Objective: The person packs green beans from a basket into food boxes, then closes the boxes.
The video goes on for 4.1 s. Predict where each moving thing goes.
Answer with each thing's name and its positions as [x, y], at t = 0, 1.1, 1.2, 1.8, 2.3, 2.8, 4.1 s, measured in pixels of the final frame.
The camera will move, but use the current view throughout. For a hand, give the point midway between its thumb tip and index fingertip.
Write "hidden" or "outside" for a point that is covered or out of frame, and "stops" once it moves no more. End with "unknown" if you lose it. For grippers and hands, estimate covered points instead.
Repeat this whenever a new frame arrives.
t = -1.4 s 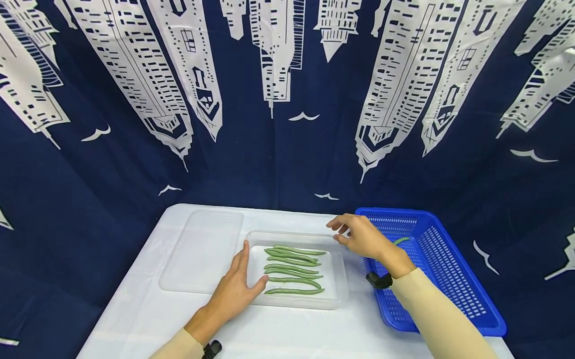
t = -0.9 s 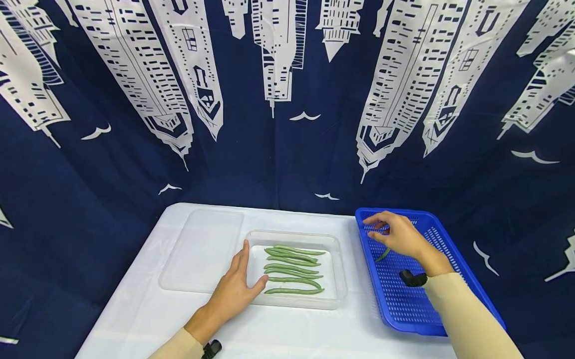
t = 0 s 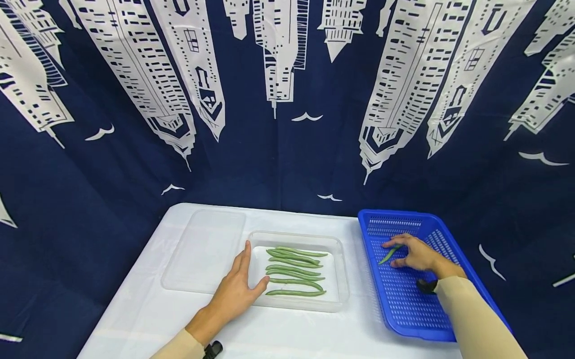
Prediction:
green bean: [393, 251] [392, 248] [391, 246] [386, 230] [377, 224] [343, 232] [287, 274]
right hand: [394, 257] [398, 250] [397, 247] [390, 228] [383, 222] [349, 231] [293, 273]

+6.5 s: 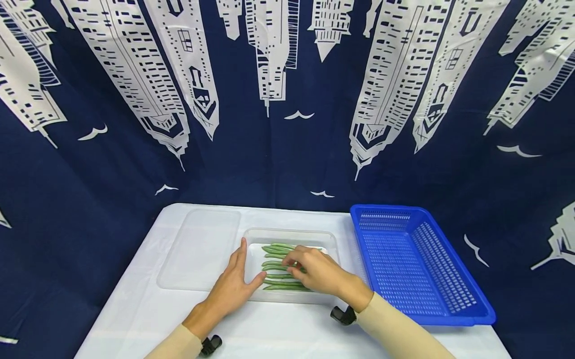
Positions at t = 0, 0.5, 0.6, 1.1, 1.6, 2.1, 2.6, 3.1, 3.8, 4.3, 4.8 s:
translucent plastic lid: [199, 248] [199, 248] [199, 248] [199, 248] [199, 248] [199, 248] [201, 247] [192, 243] [194, 224] [208, 228] [218, 225]
left hand: [260, 255] [252, 249] [245, 247] [200, 245] [179, 249] [181, 252] [182, 251] [171, 242] [165, 230] [176, 232] [179, 222]
right hand: [291, 268] [278, 265] [272, 264] [240, 265] [209, 268] [209, 269] [210, 269] [201, 272] [212, 246] [258, 194] [272, 188]

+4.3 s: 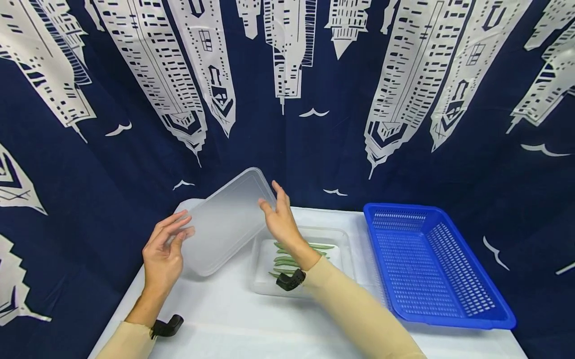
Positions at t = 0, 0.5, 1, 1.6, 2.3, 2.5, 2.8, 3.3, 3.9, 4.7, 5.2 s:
translucent plastic lid: [224, 222] [234, 220] [249, 216] [264, 215] [281, 217] [288, 219] [294, 223] [299, 230] [301, 243] [306, 253] [306, 252]
left hand: [194, 226] [197, 215] [215, 213] [229, 208] [240, 205] [248, 207] [255, 214] [264, 227] [269, 242] [280, 260] [280, 261]
right hand: [273, 190] [286, 185] [299, 189] [317, 192] [340, 207] [346, 213] [347, 220] [350, 234] [346, 244] [347, 256] [347, 260]

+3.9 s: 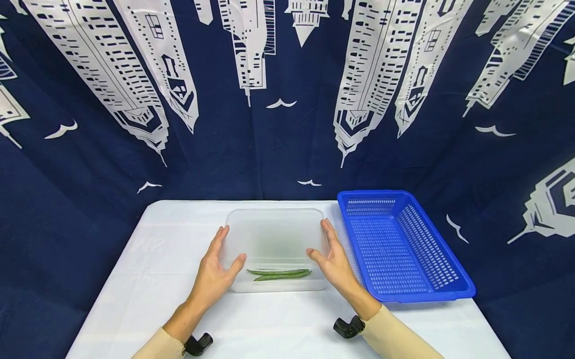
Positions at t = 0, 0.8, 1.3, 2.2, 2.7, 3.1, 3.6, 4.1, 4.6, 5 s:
translucent plastic lid: [275, 238] [280, 248] [281, 247] [279, 247] stops
left hand: [242, 240] [255, 257] [256, 258] [248, 256] [239, 253] [234, 254] [236, 251] [236, 250] [248, 235] [253, 229]
right hand: [321, 235] [323, 246] [323, 250] [332, 246] [333, 245] [333, 245] [333, 242] [332, 242] [321, 234] [316, 224]

